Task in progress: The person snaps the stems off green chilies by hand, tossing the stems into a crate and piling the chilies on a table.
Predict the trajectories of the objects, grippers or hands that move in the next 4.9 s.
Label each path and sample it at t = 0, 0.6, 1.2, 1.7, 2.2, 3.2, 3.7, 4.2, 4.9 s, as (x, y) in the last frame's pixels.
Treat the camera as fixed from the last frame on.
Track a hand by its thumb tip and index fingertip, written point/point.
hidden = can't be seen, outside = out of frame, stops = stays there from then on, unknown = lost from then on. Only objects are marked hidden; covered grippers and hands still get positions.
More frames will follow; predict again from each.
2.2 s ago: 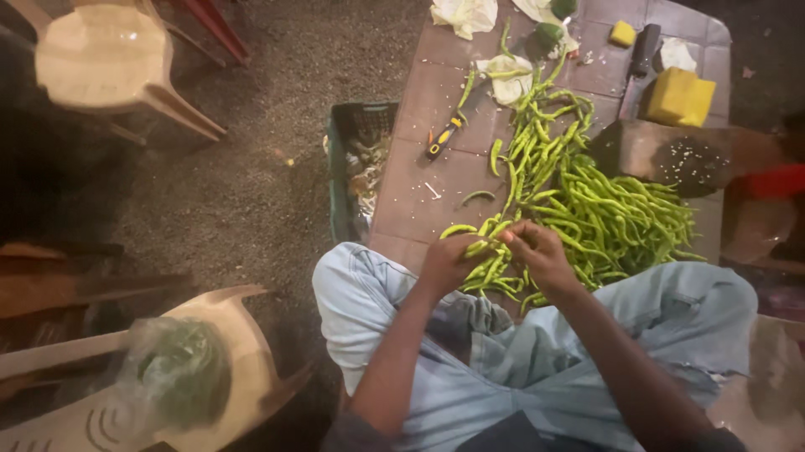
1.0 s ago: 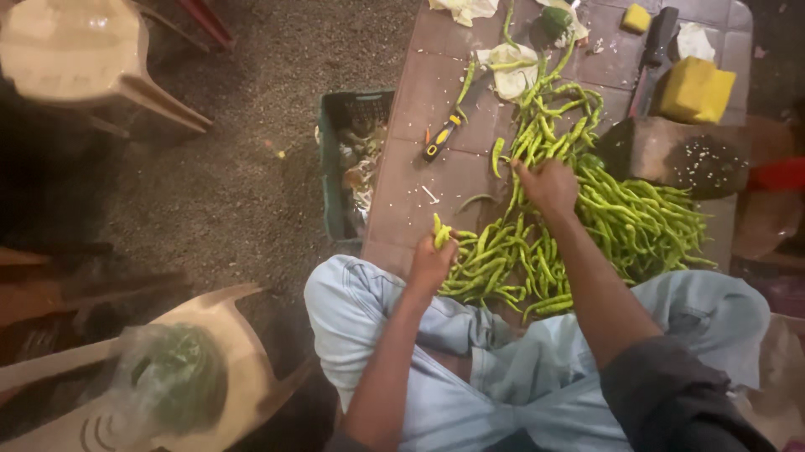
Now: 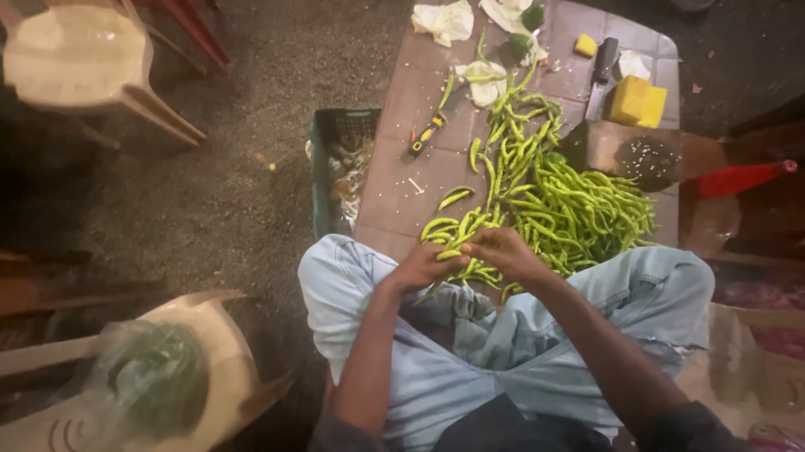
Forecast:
bunch of green chilies: (450, 252) (394, 212) (438, 224) (417, 217) (459, 233) hidden hidden hidden hidden
small green chili: (454, 197) (443, 203) (443, 215) hidden hidden hidden hidden hidden hidden
left hand: (465, 261)/(467, 265) (411, 207)/(413, 220) (454, 233)/(448, 229) (426, 219)/(432, 228) (463, 242)/(455, 237) (446, 220)/(469, 229) (455, 224)/(459, 225) (401, 200)/(413, 203) (442, 204)/(438, 205)
right hand: (465, 247)/(465, 251) (451, 201)/(446, 200) (448, 212)/(450, 209) (417, 185)/(428, 184) (386, 108)/(395, 101) (461, 253)/(456, 245) (465, 228)/(463, 223) (403, 168)/(410, 163) (470, 189)/(471, 176)

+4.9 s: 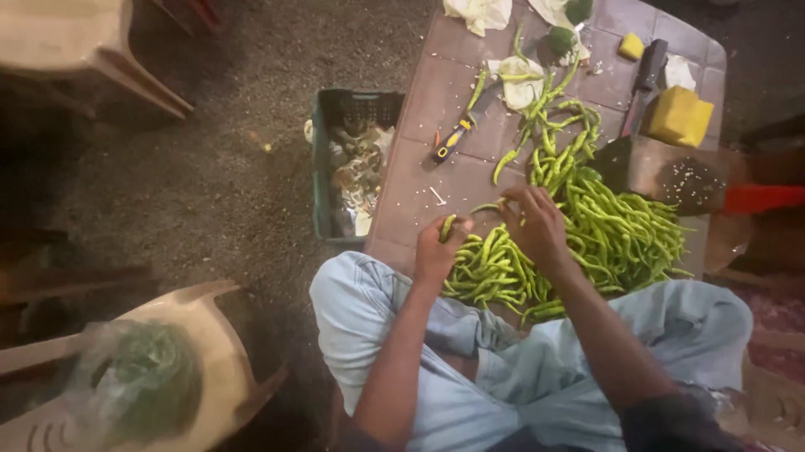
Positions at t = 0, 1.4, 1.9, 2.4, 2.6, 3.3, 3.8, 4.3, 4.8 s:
slender green chili: (477, 89) (476, 86) (490, 217) (453, 207) (439, 204) (390, 191) (416, 211) (455, 231) hidden
left hand: (469, 226)/(464, 224) (503, 239)/(498, 221) (465, 220)/(478, 215) (474, 236)/(475, 236) (469, 232)/(473, 236) (391, 201)/(392, 204) (431, 210)/(428, 208) (470, 243)/(462, 230) (496, 228)/(492, 216)
right hand: (502, 211)/(504, 197) (465, 118)/(479, 106) (484, 256)/(488, 247) (490, 244)/(488, 237) (485, 227)/(490, 223) (382, 140)/(386, 134) (493, 185)/(502, 172) (523, 199)/(535, 190) (524, 233)/(530, 226)

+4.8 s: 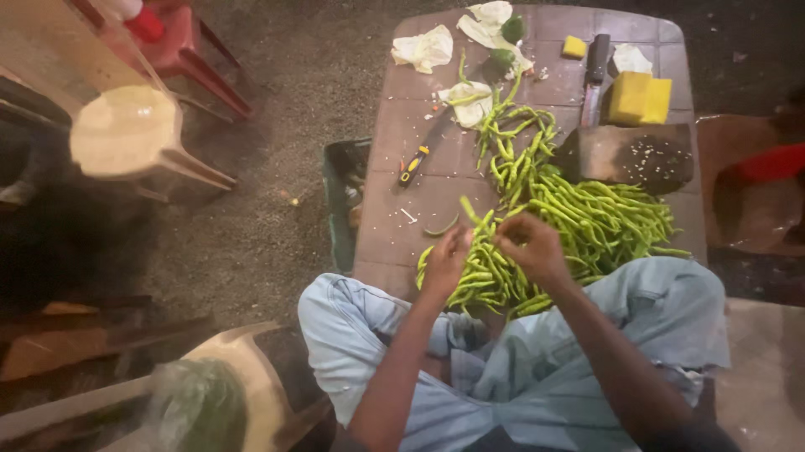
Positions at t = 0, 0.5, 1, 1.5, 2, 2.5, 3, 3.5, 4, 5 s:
left hand: (469, 240)/(468, 230) (509, 245)/(503, 234) (516, 221)/(496, 217) (492, 209)/(485, 210) (513, 225)/(491, 199) (510, 231)/(504, 219) (487, 181)/(480, 186) (511, 182)/(497, 189) (503, 183)/(494, 193) (500, 202)/(483, 213)
right hand: (497, 241)/(503, 232) (517, 227)/(515, 236) (581, 181)/(576, 175) (528, 205)/(528, 194) (505, 213)/(510, 221) (513, 213)/(508, 220) (570, 169)/(567, 162) (554, 170)/(543, 168) (516, 190)/(523, 184) (577, 163)/(569, 166)

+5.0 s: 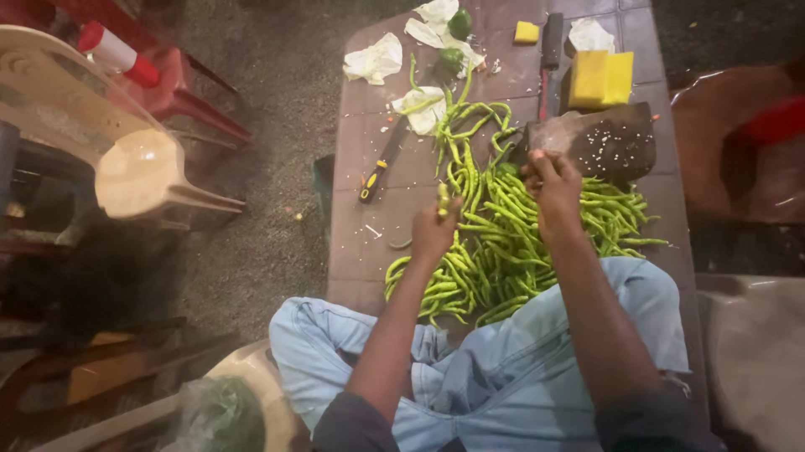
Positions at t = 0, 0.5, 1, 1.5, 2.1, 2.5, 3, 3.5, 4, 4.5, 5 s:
left hand: (461, 204)/(450, 215) (480, 185)/(465, 180) (477, 211)/(477, 200) (481, 236)/(473, 229) (462, 195)/(459, 189) (471, 193)/(468, 194) (483, 216)/(475, 216) (458, 193)/(461, 178) (451, 209)/(456, 195) (464, 217)/(456, 208) (477, 184)/(464, 179)
right hand: (534, 155)/(527, 159) (511, 174)/(507, 169) (478, 192)/(477, 189) (505, 167)/(502, 169) (473, 192)/(468, 176) (473, 192)/(469, 200) (509, 168)/(510, 171) (511, 175)/(504, 173) (473, 194)/(469, 198) (501, 169)/(501, 180) (502, 171)/(498, 177)

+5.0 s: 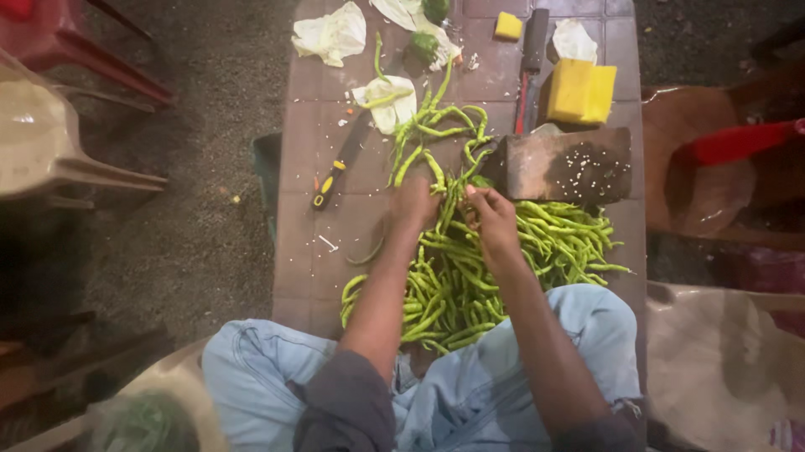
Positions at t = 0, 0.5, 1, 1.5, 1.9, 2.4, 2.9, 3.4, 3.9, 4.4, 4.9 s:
wavy green chili: hidden hidden hidden hidden hidden hidden hidden (403, 136) (411, 166) (395, 184) (395, 184)
left hand: (442, 196)/(428, 189) (439, 210)/(432, 209) (415, 236)/(412, 222) (437, 228)/(429, 229) (419, 160)/(419, 155) (426, 229)/(426, 200) (419, 254)/(419, 228) (411, 170)/(400, 163) (419, 206)/(414, 212) (417, 268)/(414, 269) (426, 244)/(418, 240)
right hand: (470, 193)/(465, 198) (446, 212)/(438, 207) (429, 246)/(430, 239) (470, 187)/(462, 198) (467, 191)/(455, 198) (450, 192)/(438, 195) (434, 219)/(436, 226) (454, 194)/(452, 200) (444, 198)/(441, 204) (440, 201)/(432, 213) (415, 220)/(421, 219)

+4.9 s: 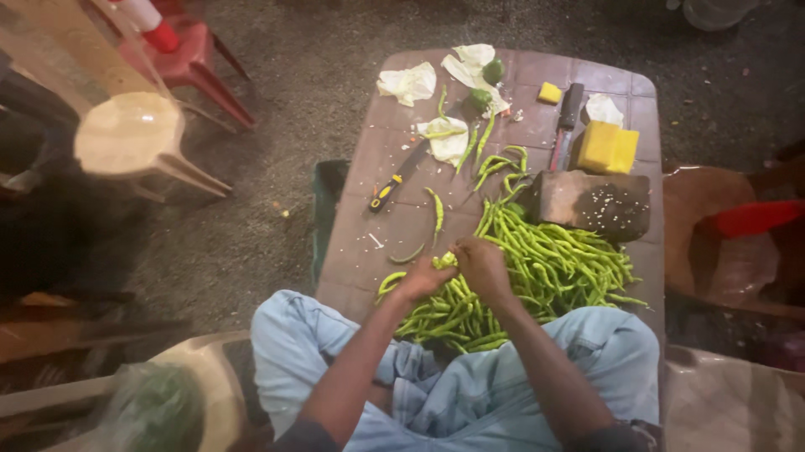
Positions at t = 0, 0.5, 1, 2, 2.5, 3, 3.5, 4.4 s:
wavy green chili: (438, 210) (439, 199) (444, 227) hidden hidden hidden hidden hidden
handful of chili stems: hidden (481, 237) (483, 236) (509, 239) (492, 235) (481, 233) (481, 238) (497, 232)
left hand: (458, 269)/(450, 266) (426, 229)/(440, 210) (440, 242)/(446, 222) (470, 244)/(464, 230) (474, 188)/(470, 188) (426, 246)/(423, 242) (464, 245)/(463, 240) (477, 154)/(467, 158)
right hand: (453, 244)/(457, 245) (479, 226)/(473, 228) (480, 230)/(476, 221) (514, 219)/(509, 219) (496, 218)/(490, 218) (479, 230)/(467, 223) (466, 234)/(465, 237) (501, 219)/(497, 214)

